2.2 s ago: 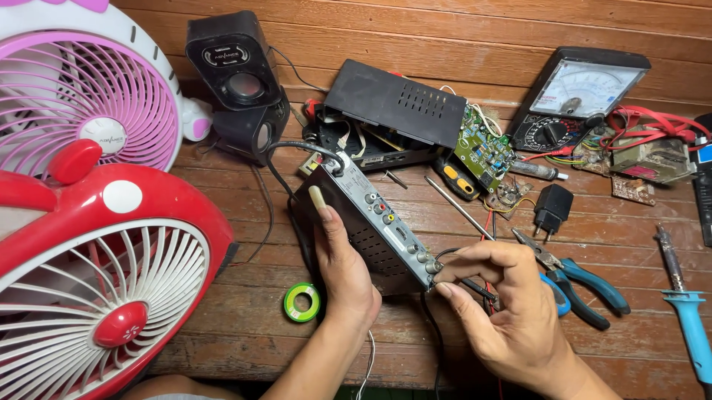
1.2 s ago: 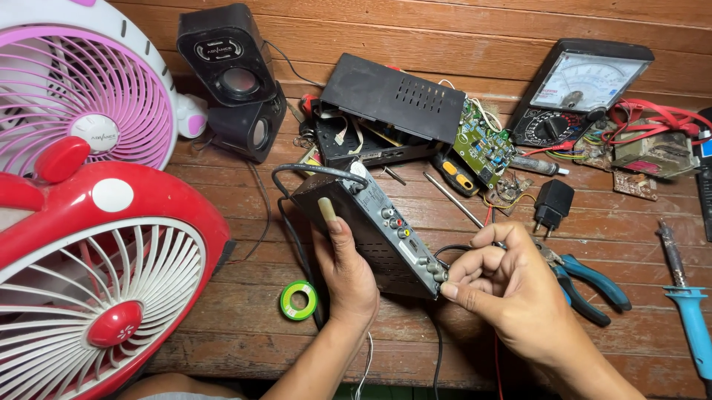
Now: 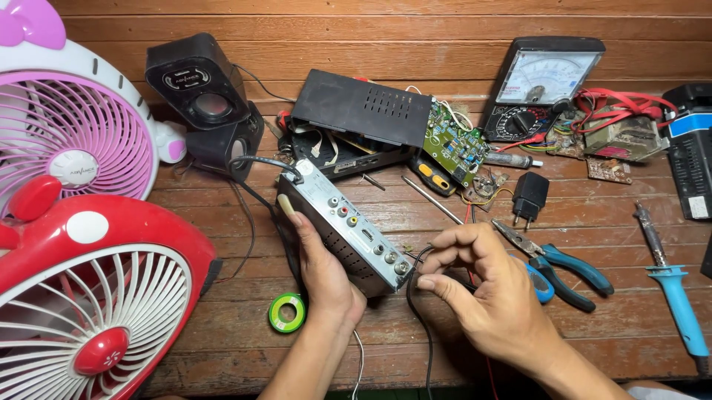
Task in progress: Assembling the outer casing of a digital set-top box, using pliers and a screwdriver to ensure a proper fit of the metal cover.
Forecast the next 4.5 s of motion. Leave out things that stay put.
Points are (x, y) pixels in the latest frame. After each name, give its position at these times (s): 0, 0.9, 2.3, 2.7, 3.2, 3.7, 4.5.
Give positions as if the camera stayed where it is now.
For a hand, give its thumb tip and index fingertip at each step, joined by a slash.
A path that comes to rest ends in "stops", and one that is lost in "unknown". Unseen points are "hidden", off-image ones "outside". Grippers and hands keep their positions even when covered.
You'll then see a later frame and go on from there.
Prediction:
black set-top box with silver rear panel: (345, 231) (338, 225) (348, 230) (348, 230) (351, 232) (358, 235) (364, 234)
small thin metal screwdriver: (414, 259) (445, 270) (449, 283) (447, 284) (448, 284) (458, 291) (459, 290)
left hand: (291, 219)/(279, 197) (292, 214)/(294, 192) (295, 216)/(299, 194) (295, 217)/(292, 194) (301, 219)/(307, 194) (318, 221)/(309, 197) (346, 222)/(330, 199)
right hand: (424, 279)/(437, 246) (458, 285)/(480, 274) (479, 295)/(464, 274) (480, 296)/(464, 277) (480, 299)/(465, 276) (467, 296)/(497, 301) (479, 285)/(496, 303)

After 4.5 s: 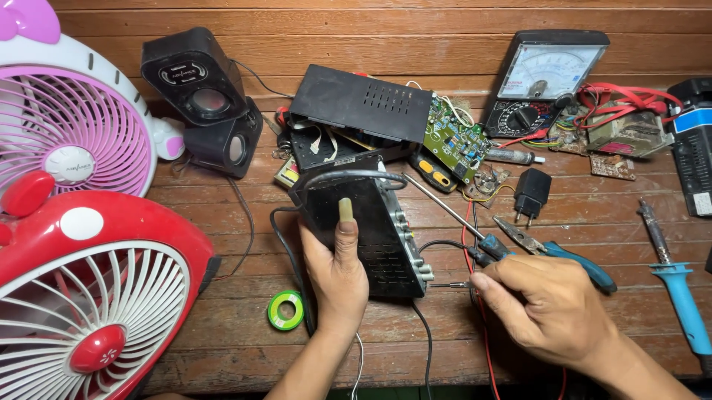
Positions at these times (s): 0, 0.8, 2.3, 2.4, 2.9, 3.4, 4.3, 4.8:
black set-top box with silver rear panel: (363, 229) (378, 210) (380, 218) (379, 218) (379, 215) (374, 215) (380, 218) (388, 218)
small thin metal screwdriver: (458, 286) (487, 290) (452, 297) (451, 296) (443, 294) (437, 294) (435, 293) (461, 301)
left hand: (345, 217)/(329, 194) (399, 233)/(366, 180) (390, 223)/(374, 179) (387, 222)/(369, 175) (387, 218)/(367, 174) (386, 217)/(368, 174) (388, 220)/(372, 178) (395, 226)/(374, 181)
right hand: (479, 280)/(496, 298) (486, 294)/(485, 301) (465, 301)/(470, 300) (462, 302)/(460, 297) (460, 298)/(486, 315) (452, 299)/(467, 308) (447, 305)/(452, 299) (445, 308)/(454, 305)

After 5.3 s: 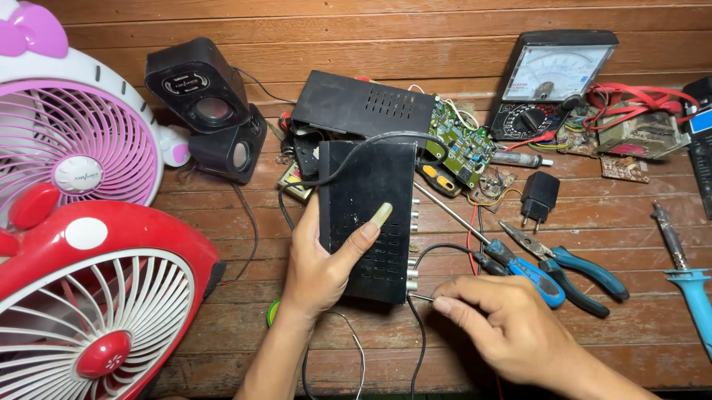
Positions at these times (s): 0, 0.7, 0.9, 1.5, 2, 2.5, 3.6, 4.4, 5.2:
black set-top box with silver rear panel: (369, 220) (369, 222) (370, 225) (320, 194) (317, 216) (359, 258) (391, 304) (402, 298) (406, 296)
small thin metal screwdriver: (425, 298) (424, 298) (424, 301) (455, 247) hidden hidden (512, 227) (518, 217) (511, 207)
left hand: (377, 223)/(361, 180) (376, 222)/(365, 186) (379, 225)/(364, 184) (301, 206)/(293, 167) (247, 190)/(296, 162) (323, 195)/(324, 173) (393, 232)/(411, 214) (398, 230)/(419, 219) (402, 230)/(416, 230)
right hand: (439, 304)/(439, 311) (451, 314)/(436, 301) (439, 309)/(437, 309) (464, 254)/(459, 253) (390, 251)/(388, 241) (385, 244)/(388, 246) (454, 232)/(448, 227) (459, 230)/(462, 224) (470, 232)/(470, 228)

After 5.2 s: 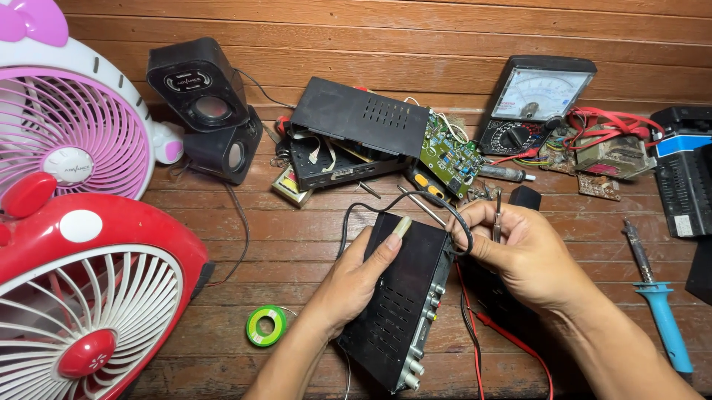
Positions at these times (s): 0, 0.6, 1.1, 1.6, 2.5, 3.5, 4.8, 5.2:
black set-top box with silver rear panel: (396, 300) (394, 302) (386, 296) (381, 294) (384, 297) (388, 285) (383, 279) (387, 276)
small thin metal screwdriver: (497, 217) (495, 215) (487, 202) (492, 228) (459, 232) (493, 243) (463, 237) (468, 239)
left hand: (395, 235)/(407, 236) (391, 237)/(411, 228) (379, 228)/(396, 216) (376, 224)/(386, 210) (380, 226)/(392, 218) (382, 227)/(381, 223) (379, 230)/(363, 231) (380, 230)/(362, 238)
right hand: (458, 239)/(458, 236) (455, 238)/(457, 219) (481, 215)/(484, 191) (500, 243)/(499, 224) (475, 249)/(472, 237) (489, 245)/(493, 243) (483, 248)/(476, 246) (484, 246)/(505, 269)

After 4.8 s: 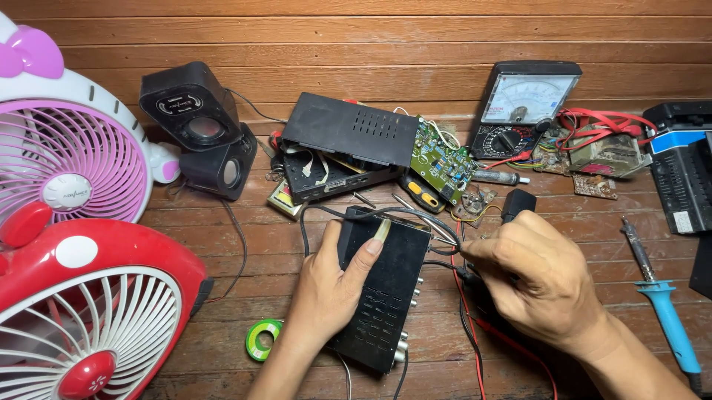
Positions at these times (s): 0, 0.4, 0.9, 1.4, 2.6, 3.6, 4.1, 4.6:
right hand: (474, 255)/(467, 254) (475, 253)/(498, 276) (471, 254)/(469, 256) (466, 262)/(469, 253) (461, 256)/(464, 283) (463, 262)/(462, 260) (464, 268)/(454, 252) (457, 257)/(448, 281)

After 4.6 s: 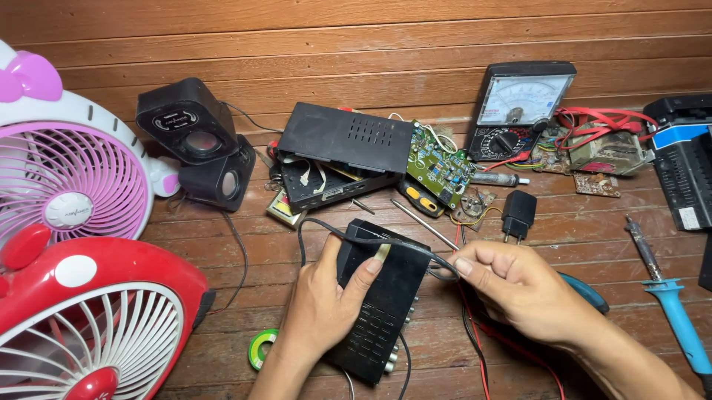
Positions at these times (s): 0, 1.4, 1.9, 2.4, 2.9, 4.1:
black set-top box with silver rear panel: (378, 302) (370, 305) (376, 305) (361, 307) (357, 316) (359, 243)
small thin metal screwdriver: (447, 260) (441, 267) (476, 277) (424, 268) (426, 273) hidden
left hand: (376, 260)/(359, 249) (368, 258)/(358, 242) (378, 259)/(360, 253) (378, 264)/(359, 222) (376, 267)/(355, 241) (297, 231)/(290, 217)
right hand: (456, 261)/(449, 286) (452, 279)/(442, 262) (459, 277)/(460, 269) (459, 288)/(433, 263) (443, 288)/(435, 279) (432, 281)/(450, 207)

